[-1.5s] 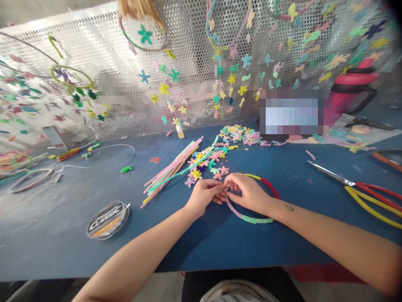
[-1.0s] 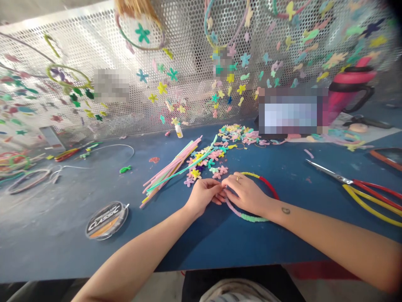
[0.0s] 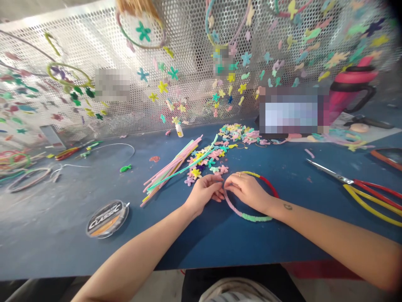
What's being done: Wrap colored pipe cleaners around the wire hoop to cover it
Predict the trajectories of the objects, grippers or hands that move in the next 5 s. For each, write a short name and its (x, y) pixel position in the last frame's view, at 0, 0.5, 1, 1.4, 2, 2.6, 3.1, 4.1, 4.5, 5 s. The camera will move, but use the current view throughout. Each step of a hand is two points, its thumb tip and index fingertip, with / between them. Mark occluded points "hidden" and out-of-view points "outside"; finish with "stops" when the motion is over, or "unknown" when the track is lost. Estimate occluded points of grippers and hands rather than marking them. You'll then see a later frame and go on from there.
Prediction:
left hand: (223, 185)/(224, 182) (221, 190)/(223, 188) (227, 192)/(230, 191) (220, 187)/(224, 191) (215, 185)/(216, 189) (223, 185)/(220, 188) (223, 184)/(222, 188) (230, 191)/(230, 188) (231, 193)/(229, 194) (228, 194)/(228, 196)
right hand: (228, 186)/(227, 189) (226, 187)/(227, 190) (227, 185)/(226, 188) (229, 182)/(228, 185) (238, 182)/(241, 186) (238, 184)/(245, 188) (234, 188)/(232, 183) (228, 186)/(227, 189) (231, 186)/(234, 189) (233, 185)/(241, 190)

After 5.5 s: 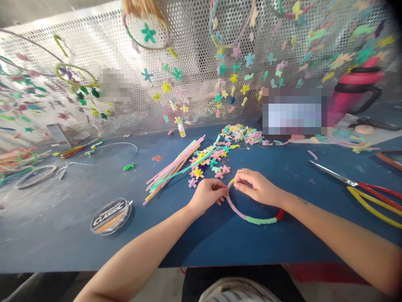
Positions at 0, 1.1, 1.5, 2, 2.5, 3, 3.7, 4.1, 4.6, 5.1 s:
left hand: (230, 190)/(229, 192) (234, 192)/(234, 196) (233, 191)/(231, 195) (233, 190)/(231, 194) (231, 192)/(230, 195) (231, 193)/(230, 195) (229, 195)/(229, 196) (228, 195)/(229, 196) (226, 199)/(226, 202) (226, 201)/(226, 199)
right hand: (237, 185)/(239, 190) (232, 183)/(236, 188) (237, 184)/(238, 183) (232, 196)/(236, 202) (234, 194)/(232, 194) (232, 196)/(231, 198) (230, 198)/(229, 198) (231, 196)/(229, 198) (230, 194)/(230, 197) (228, 188)/(230, 195)

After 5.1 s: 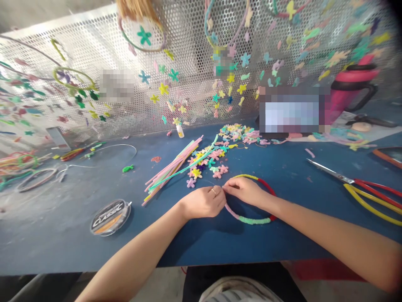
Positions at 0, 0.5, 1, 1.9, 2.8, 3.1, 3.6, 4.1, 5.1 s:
left hand: (222, 200)/(222, 198) (224, 198)/(224, 196) (218, 189)/(223, 192) (222, 186)/(221, 190) (219, 189)/(218, 192) (221, 188)/(220, 191) (223, 190)/(225, 194) (224, 190)/(223, 198) (228, 189)/(230, 194)
right hand: (224, 188)/(226, 194) (225, 185)/(224, 188) (230, 179)/(232, 183) (229, 184)/(233, 189) (230, 185)/(235, 190) (230, 184)/(234, 190) (226, 187)/(226, 191) (225, 187)/(224, 191) (226, 181)/(226, 186)

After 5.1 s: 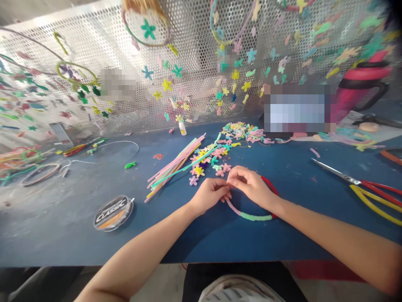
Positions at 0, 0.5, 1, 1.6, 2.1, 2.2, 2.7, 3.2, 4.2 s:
left hand: (233, 188)/(234, 193) (232, 185)/(234, 190) (231, 185)/(234, 190) (233, 189)/(235, 191) (227, 189)/(227, 184) (225, 189)/(227, 186) (224, 191)/(226, 190) (229, 195)/(230, 191) (227, 193)/(234, 187)
right hand: (231, 179)/(231, 185) (231, 177)/(228, 182) (231, 178)/(226, 181) (233, 179)/(233, 185) (230, 180)/(230, 184) (230, 181)/(230, 185) (230, 188)/(230, 192) (234, 191)/(238, 192) (235, 191)/(238, 193)

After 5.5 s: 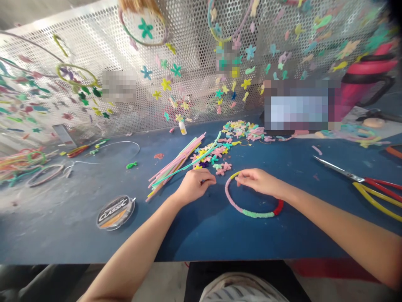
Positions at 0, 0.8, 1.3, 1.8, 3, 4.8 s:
left hand: (214, 180)/(216, 184) (218, 179)/(214, 182) (219, 188)/(213, 192) (214, 191)/(211, 194) (224, 197)/(219, 201) (214, 195)/(207, 200)
right hand: (236, 179)/(238, 186) (240, 184)/(250, 186) (239, 183)/(251, 184) (243, 184)/(252, 184) (236, 174)/(229, 164) (274, 158)/(268, 155)

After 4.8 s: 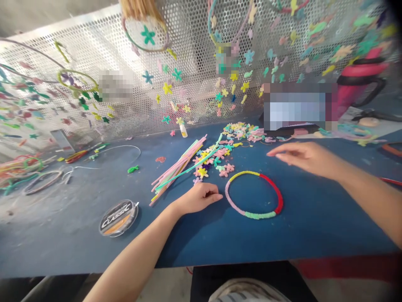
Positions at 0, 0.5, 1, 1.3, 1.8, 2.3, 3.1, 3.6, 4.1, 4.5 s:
scissors with red and yellow handles: (386, 181) (342, 184) (306, 186) (269, 194) (276, 185) (249, 192) (265, 186) (298, 179) (324, 173) (328, 173)
left hand: (222, 196)/(214, 202) (220, 192)/(211, 199) (218, 194)/(214, 199) (218, 194)/(213, 199) (216, 193)/(212, 199) (216, 193)/(212, 199) (214, 191)/(211, 197) (217, 197)/(213, 202) (204, 217)/(201, 216) (232, 167)/(235, 166)

